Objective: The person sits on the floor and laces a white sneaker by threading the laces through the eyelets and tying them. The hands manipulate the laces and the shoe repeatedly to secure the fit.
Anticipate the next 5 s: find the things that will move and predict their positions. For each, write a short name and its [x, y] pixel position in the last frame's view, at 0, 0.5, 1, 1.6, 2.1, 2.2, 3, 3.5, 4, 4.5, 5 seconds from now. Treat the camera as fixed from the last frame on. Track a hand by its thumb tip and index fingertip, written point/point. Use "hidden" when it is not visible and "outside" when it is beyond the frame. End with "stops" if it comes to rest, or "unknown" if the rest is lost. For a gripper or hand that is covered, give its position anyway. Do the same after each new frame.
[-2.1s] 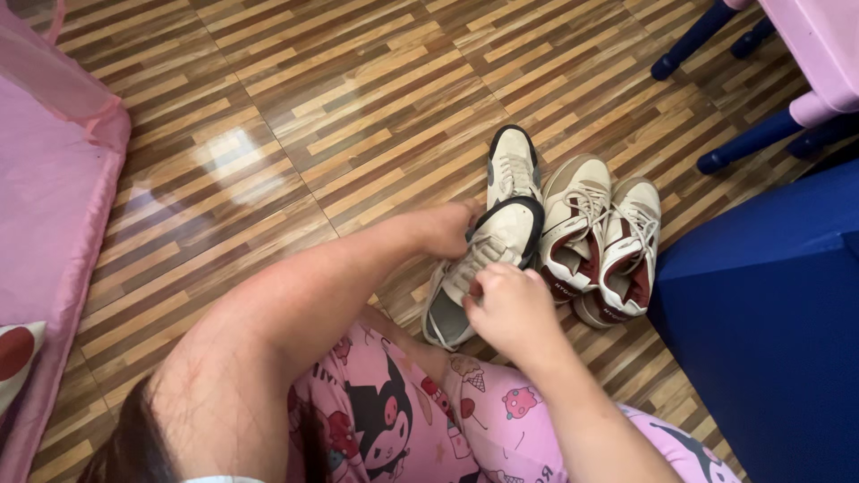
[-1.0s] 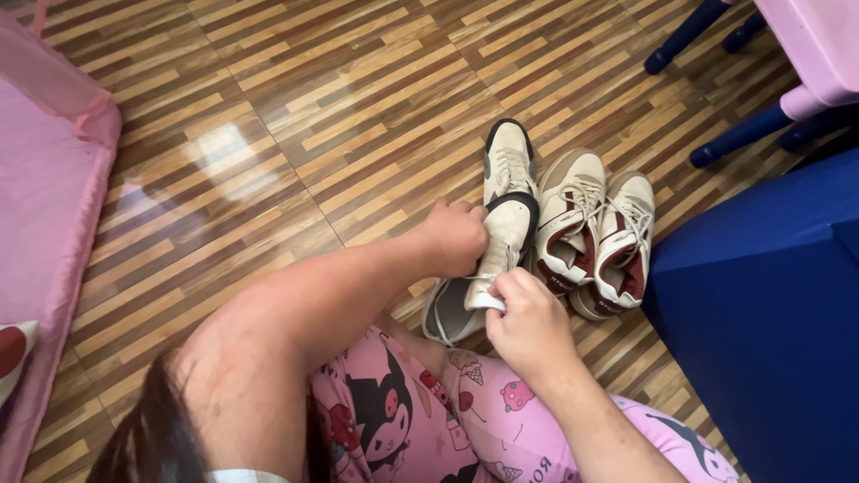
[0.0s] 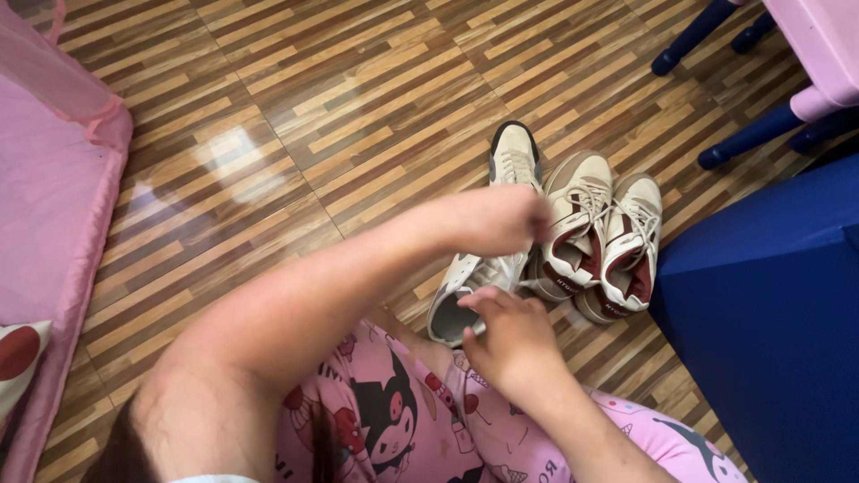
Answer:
white sneaker with black toe trim: [481, 272] [479, 273] [482, 281] [477, 283] [490, 264] [492, 261] [481, 267] [480, 263] [480, 262] [464, 260] [473, 265]
white shoelace: [499, 266] [493, 252] [516, 256] [501, 265] [508, 269] [508, 269] [476, 220] [472, 219] [473, 215] [484, 220] [473, 230]
left hand: [529, 246]/[554, 248] [501, 227]/[466, 238] [541, 211]/[509, 229] [558, 237]/[556, 253] [464, 364]/[456, 358] [471, 358]/[462, 351] [481, 164]/[464, 214] [476, 162]/[452, 213] [475, 147]/[452, 198] [511, 211]/[455, 245] [512, 176]/[473, 216]
right hand: [467, 332]/[464, 305] [496, 274]/[510, 252] [524, 271]/[519, 267] [475, 317]/[515, 266] [513, 321]/[510, 298] [520, 324]/[504, 299] [477, 311]/[492, 258] [472, 307]/[487, 265] [511, 307]/[514, 299] [474, 307]/[484, 293] [481, 313]/[500, 279]

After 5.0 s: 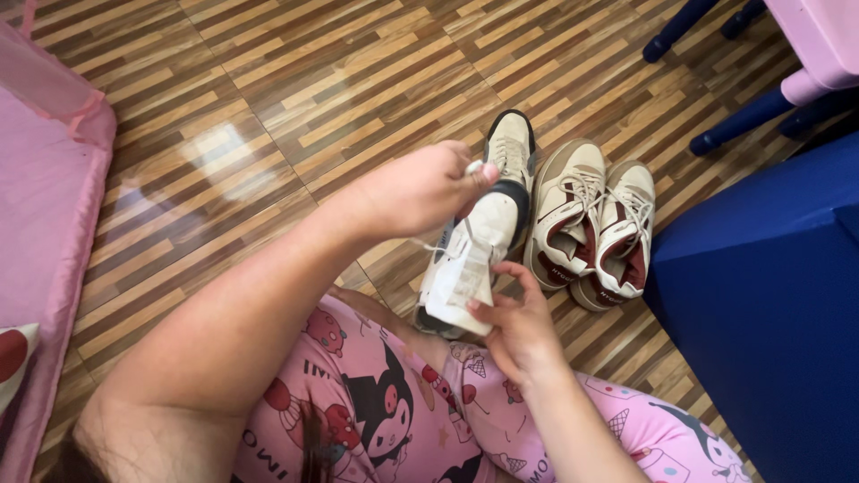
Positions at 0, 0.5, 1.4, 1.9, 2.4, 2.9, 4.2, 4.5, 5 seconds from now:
white sneaker with black toe trim: [467, 260] [477, 265] [489, 272] [490, 273] [497, 274] [496, 274] [489, 276] [494, 276] [497, 277]
white shoelace: [466, 225] [478, 219] [484, 248] [489, 257] hidden hidden [498, 264] [505, 255] [510, 260]
left hand: [503, 169]/[465, 210] [503, 150]/[466, 198] [486, 194]/[499, 193] [502, 239]/[496, 252] [480, 255]/[485, 252] [484, 260]/[491, 262] [485, 255]/[493, 247] [490, 258]/[492, 244] [493, 257]/[494, 262]
right hand: [476, 308]/[494, 274] [496, 307]/[508, 260] [516, 304]/[524, 264] [520, 314]/[522, 260] [522, 317]/[517, 256] [521, 321]/[515, 255] [502, 271]/[506, 266] [510, 273]/[516, 265] [513, 279]/[518, 267]

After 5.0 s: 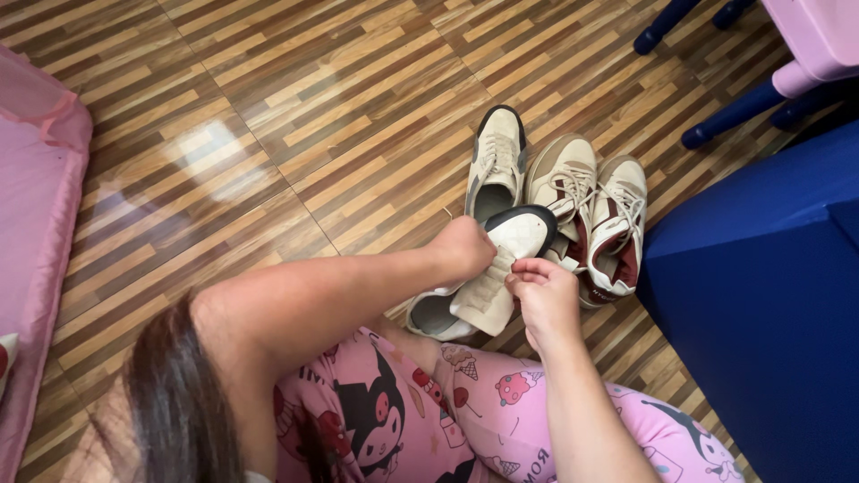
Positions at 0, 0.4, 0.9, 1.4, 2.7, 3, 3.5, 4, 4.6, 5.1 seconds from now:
white shoelace: [503, 258] [501, 260] [497, 256] [504, 264] [513, 258] [517, 255] [519, 255] [518, 267] [563, 266] [563, 267]
left hand: [486, 255]/[487, 260] [491, 259]/[498, 258] [504, 246]/[502, 258] [504, 255]/[498, 268] [508, 258]/[503, 268] [510, 257]/[504, 264] [513, 256]/[508, 263] [501, 271]/[507, 271] [475, 262]/[476, 219] [491, 279]/[481, 255]
right hand: [507, 277]/[511, 265] [507, 270]/[511, 262] [497, 266]/[504, 258] [502, 267]/[509, 258] [517, 256]/[513, 252] [519, 260]/[523, 253] [521, 258]/[521, 256] [525, 265]/[531, 267] [719, 262]/[706, 263] [663, 306]/[659, 301]

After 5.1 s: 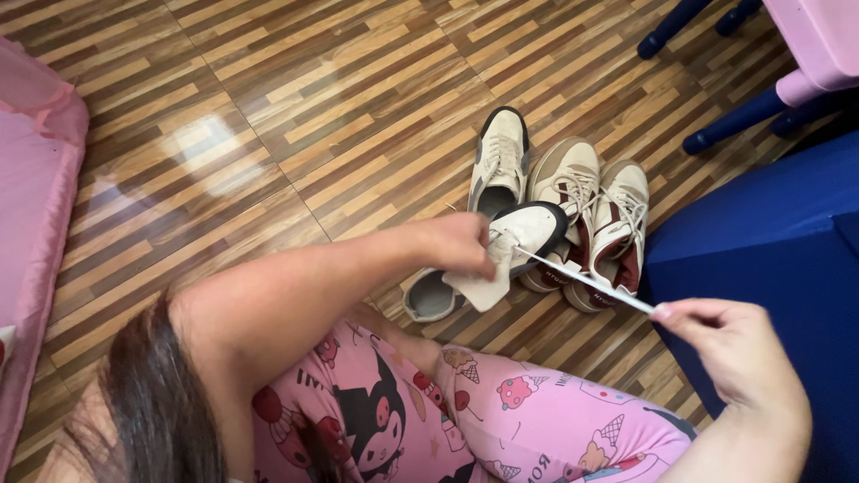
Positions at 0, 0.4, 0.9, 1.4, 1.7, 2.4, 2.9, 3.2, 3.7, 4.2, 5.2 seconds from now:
white sneaker with black toe trim: [491, 263] [501, 271] [481, 265] [476, 257] [472, 255] [439, 241] [451, 236] [463, 228] [473, 211] [473, 208] [489, 206]
white shoelace: [564, 270] [559, 293] [505, 292] [490, 242] [481, 238] [450, 223] [462, 209] [487, 218] [500, 211] [494, 210] [514, 207]
left hand: [492, 279]/[483, 255] [498, 318]/[480, 298] [485, 244]/[495, 229] [478, 217]/[483, 218] [475, 215]/[482, 217] [498, 165]/[483, 170] [452, 179]/[444, 176] [461, 231]/[451, 205] [450, 126]/[443, 147] [402, 177]/[398, 178] [475, 197]/[474, 192]
right hand: [663, 310]/[659, 305] [639, 305]/[637, 304] [537, 338]/[543, 347] [441, 316]/[484, 249] [451, 277]/[480, 267] [442, 292]/[451, 257] [464, 261]/[489, 233] [491, 250]/[497, 234] [511, 242]/[510, 228] [517, 240]/[516, 227] [519, 238]/[527, 230]

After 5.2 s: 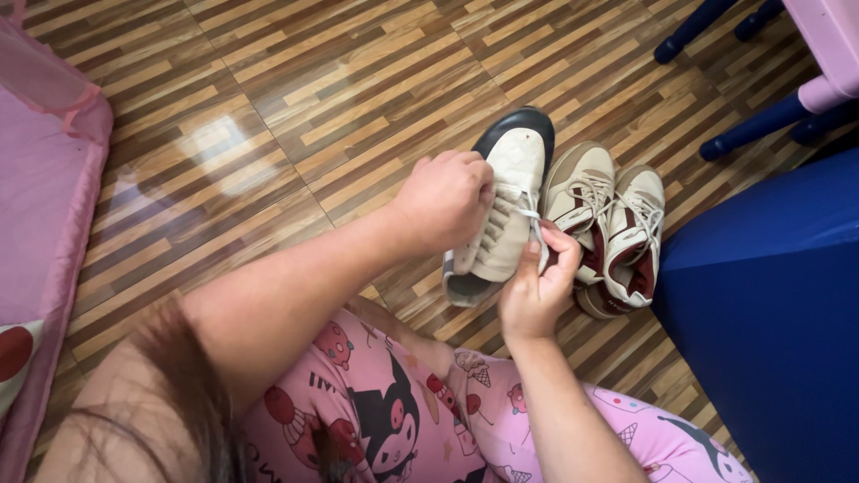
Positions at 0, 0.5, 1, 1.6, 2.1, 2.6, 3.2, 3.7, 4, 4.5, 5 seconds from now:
white sneaker with black toe trim: [502, 209] [500, 221] [495, 227] [481, 235] [474, 243] [467, 250] [466, 253] stops
white shoelace: [528, 211] [516, 215] [519, 224] [493, 223] [495, 225] [479, 231] [476, 235] [474, 235] [469, 231] stops
left hand: [489, 200]/[488, 195] [491, 262]/[497, 248] [485, 272]/[497, 253] [462, 213]/[463, 216] [463, 198]/[472, 197] [467, 219]/[468, 215] [452, 219]/[458, 225] [456, 210]/[457, 211] [453, 206]/[452, 204] [445, 206]/[450, 203] [437, 196]/[443, 196]
right hand: [533, 242]/[540, 234] [522, 242]/[541, 222] [515, 238]/[533, 237] [496, 247]/[511, 225] [498, 245]/[513, 234] [484, 259]/[509, 217] [492, 260]/[505, 241] [504, 272]/[504, 255] [494, 264]/[505, 260] [497, 268]/[507, 265] [495, 270]/[512, 255]

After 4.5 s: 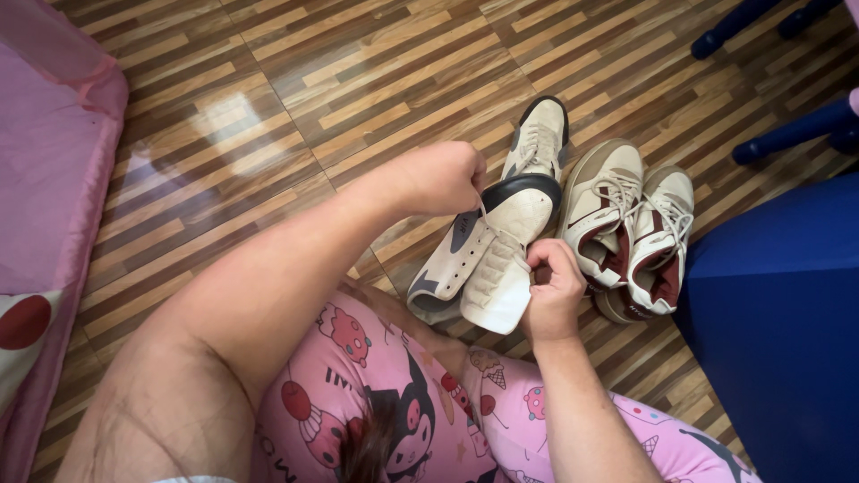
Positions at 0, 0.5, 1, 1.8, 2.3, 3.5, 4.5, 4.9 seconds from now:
white sneaker with black toe trim: [489, 252] [490, 253] [494, 258] [492, 258] [494, 259] [495, 274] [484, 266] [485, 261]
white shoelace: [490, 224] [488, 220] [511, 215] [512, 239] [512, 217] [526, 265] [515, 257] [481, 211]
left hand: [469, 199]/[473, 197] [461, 188]/[466, 189] [494, 160]/[490, 175] [489, 227]/[494, 221] [494, 187]/[487, 160] [506, 263]/[519, 249] [532, 211]/[511, 219] [470, 69]/[438, 132]
right hand: [518, 266]/[529, 263] [515, 267]/[534, 253] [519, 255]/[541, 244] [530, 274]/[527, 256] [530, 292]/[530, 238] [514, 274]/[527, 258] stops

